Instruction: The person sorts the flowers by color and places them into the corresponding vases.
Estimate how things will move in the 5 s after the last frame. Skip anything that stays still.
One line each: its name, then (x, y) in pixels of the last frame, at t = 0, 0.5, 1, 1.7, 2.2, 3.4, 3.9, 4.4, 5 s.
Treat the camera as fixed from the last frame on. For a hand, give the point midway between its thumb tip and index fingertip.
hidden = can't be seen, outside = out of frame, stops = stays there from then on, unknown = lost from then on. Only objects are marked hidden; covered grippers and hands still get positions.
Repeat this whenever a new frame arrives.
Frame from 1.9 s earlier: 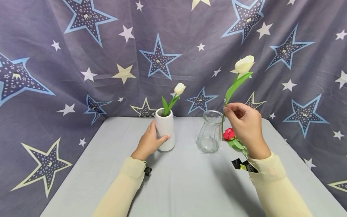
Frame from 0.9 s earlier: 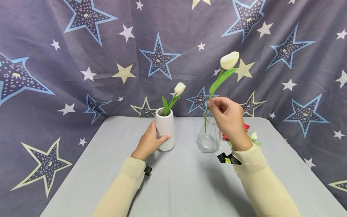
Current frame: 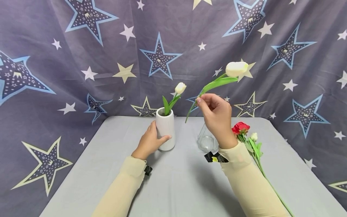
white tulip with green stem: (209, 87) (213, 90) (207, 90) (199, 91) (192, 95) (181, 104) (179, 108) stops
right hand: (194, 100) (193, 98) (188, 97) (180, 99) (176, 104) (169, 111) (167, 113) (170, 115) (177, 121)

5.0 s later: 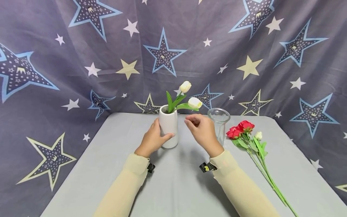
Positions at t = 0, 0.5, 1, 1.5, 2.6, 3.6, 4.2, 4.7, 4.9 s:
right hand: (181, 119) (186, 121) (194, 123) (203, 125) (220, 135) (254, 138) (262, 151) (260, 162) (259, 164)

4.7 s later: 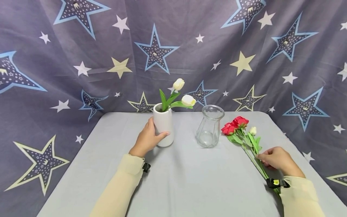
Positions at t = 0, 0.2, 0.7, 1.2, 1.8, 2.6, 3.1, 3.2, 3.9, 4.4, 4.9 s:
white tulip with green stem: (256, 149) (256, 149) (257, 150) (257, 149) (259, 145) (258, 137) (258, 128) (257, 127) (251, 116) (248, 110) (249, 103)
right hand: (254, 158) (253, 159) (254, 161) (255, 158) (255, 153) (253, 144) (252, 136) (251, 135) (245, 125) (242, 122) (240, 117)

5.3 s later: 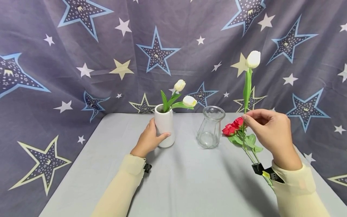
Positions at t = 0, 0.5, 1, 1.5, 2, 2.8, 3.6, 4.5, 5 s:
white tulip with green stem: (247, 99) (240, 94) (223, 93) (207, 92) (196, 93) (191, 94) (187, 84) (182, 96) (183, 95)
right hand: (238, 116) (231, 115) (214, 116) (199, 117) (185, 118) (172, 108) (169, 97) (164, 101) (165, 102)

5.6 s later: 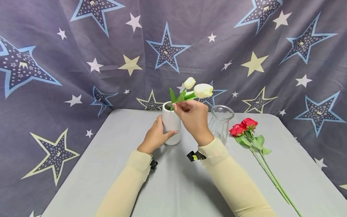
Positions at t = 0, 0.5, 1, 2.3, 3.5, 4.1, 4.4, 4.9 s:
white tulip with green stem: (187, 98) (183, 100) (181, 104) (180, 111) (180, 108) stops
right hand: (171, 104) (170, 107) (169, 109) (172, 112) (173, 115) (193, 129) (203, 134) (223, 140)

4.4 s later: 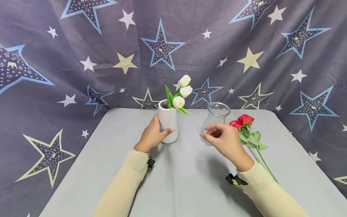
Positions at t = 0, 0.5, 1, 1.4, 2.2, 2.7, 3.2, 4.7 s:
left hand: (162, 120) (162, 121) (162, 128) (161, 135) (189, 132) (205, 123) (208, 121) (210, 122)
right hand: (199, 132) (219, 137) (232, 138) (236, 140) (243, 141) (248, 139) (248, 142) (247, 152)

